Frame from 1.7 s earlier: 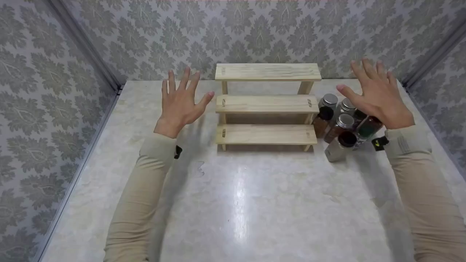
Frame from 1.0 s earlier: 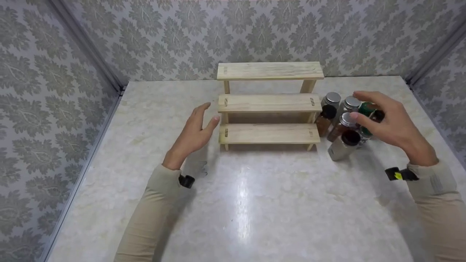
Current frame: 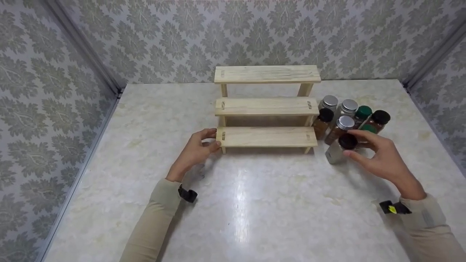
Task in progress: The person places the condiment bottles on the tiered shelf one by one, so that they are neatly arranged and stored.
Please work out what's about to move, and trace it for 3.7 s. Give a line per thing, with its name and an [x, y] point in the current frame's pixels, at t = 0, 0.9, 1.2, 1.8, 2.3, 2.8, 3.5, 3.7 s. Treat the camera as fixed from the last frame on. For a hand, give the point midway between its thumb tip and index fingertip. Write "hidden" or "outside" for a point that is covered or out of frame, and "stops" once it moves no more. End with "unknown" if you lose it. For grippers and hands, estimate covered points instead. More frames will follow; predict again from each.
black-capped jar of gray-green spice: [340, 149] [341, 135] [335, 118] [302, 83] [274, 65] [252, 59] [235, 58] [235, 57]
right hand: [341, 142] [342, 124] [336, 105] [299, 69] [270, 50] [246, 45] [229, 42] [229, 42]

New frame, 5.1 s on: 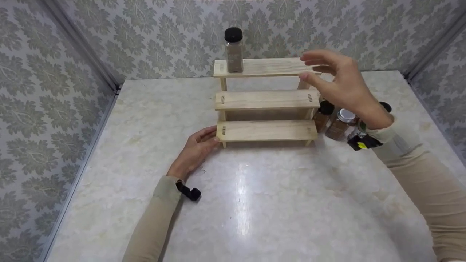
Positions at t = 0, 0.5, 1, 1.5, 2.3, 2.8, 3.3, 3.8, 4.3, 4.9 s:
small green-capped bottle of gray spice: [360, 131] [360, 131] [360, 131] [361, 131] [368, 119] [371, 96] [348, 73] [315, 53] [280, 44] [259, 45]
right hand: [296, 66] [346, 98] [364, 116] [364, 119] [369, 109] [371, 83] [349, 58] [314, 38] [277, 29] [253, 30]

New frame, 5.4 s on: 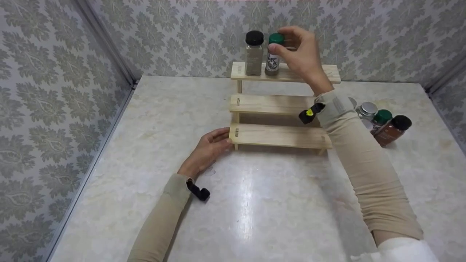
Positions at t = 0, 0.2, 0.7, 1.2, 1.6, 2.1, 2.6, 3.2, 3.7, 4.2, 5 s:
black-capped jar of red spice: [393, 131] [393, 131] [393, 131] [393, 131] [393, 131] [393, 131] [396, 133] [394, 133] [410, 122] [412, 98] [352, 56]
right hand: [269, 40] [270, 39] [294, 37] [345, 57] [380, 81] [400, 106] [397, 120] [393, 121] [409, 108] [410, 81] [347, 41]

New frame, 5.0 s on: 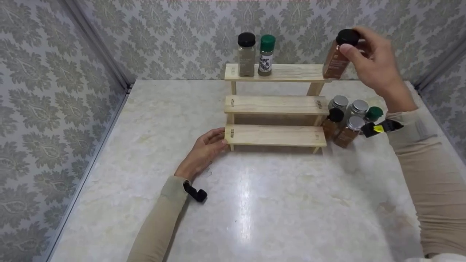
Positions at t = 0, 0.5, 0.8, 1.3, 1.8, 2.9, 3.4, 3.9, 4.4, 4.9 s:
black-capped jar of red spice: [340, 55] [310, 50] [299, 54] stops
silver-capped jar of brown spice: [349, 132] [349, 132] [349, 132] [349, 132] [349, 132] [349, 132] [349, 132] [348, 132] [352, 127] [360, 112]
right hand: [336, 40] [306, 37] [295, 38] [292, 41] [300, 39] [353, 100] [352, 122] [347, 125] [351, 120] [362, 102]

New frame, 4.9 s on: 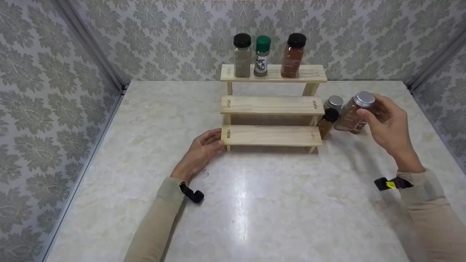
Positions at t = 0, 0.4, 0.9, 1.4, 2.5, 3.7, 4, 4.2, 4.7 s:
silver-capped jar of brown spice: [355, 111] [356, 90] [342, 63] [323, 56] [314, 56] stops
small green-capped bottle of red spice: [359, 127] [359, 127] [359, 127] [359, 127] [359, 127] [359, 127] [359, 127] [367, 118] [365, 119]
right hand: [357, 102] [357, 79] [340, 52] [322, 45] [316, 44] [365, 94] [363, 107] stops

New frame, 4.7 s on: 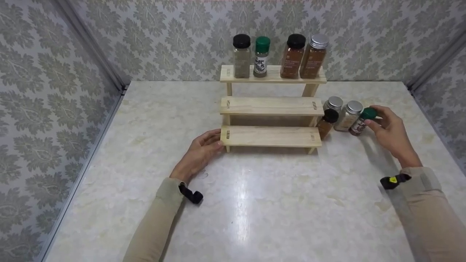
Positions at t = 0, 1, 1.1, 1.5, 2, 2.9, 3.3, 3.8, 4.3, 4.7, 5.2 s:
small green-capped bottle of red spice: [363, 122] [372, 102] [364, 100] [341, 90] [310, 81] [255, 86] [243, 90] stops
right hand: [363, 111] [372, 90] [366, 87] [342, 77] [308, 67] [251, 74] [239, 78] [237, 81] [242, 82] [266, 82] [316, 86]

